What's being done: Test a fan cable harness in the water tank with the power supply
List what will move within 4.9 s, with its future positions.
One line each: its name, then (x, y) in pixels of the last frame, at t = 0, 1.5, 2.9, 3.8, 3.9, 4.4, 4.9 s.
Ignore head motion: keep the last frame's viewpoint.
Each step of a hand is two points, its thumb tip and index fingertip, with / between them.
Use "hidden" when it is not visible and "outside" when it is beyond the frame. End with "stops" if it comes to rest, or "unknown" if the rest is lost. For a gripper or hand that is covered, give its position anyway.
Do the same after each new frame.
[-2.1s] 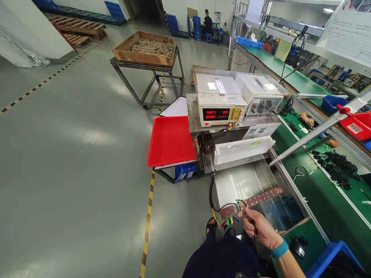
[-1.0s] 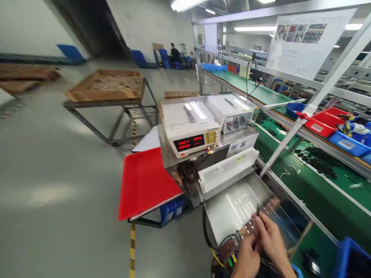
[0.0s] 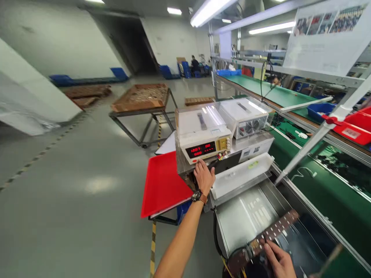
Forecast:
right hand: (265, 246)/(259, 245) outside (246, 277)/(246, 273) outside/(245, 273) (245, 277)/(245, 272) (245, 270)/(243, 272) (243, 272)/(242, 273)

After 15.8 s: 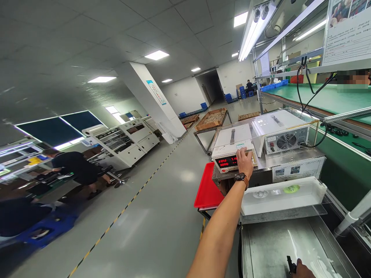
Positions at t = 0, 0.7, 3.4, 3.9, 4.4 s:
right hand: (296, 275)/(294, 269) (295, 275)/(294, 268) (296, 269)/(302, 268) (299, 269)/(303, 263) (298, 268)/(302, 261)

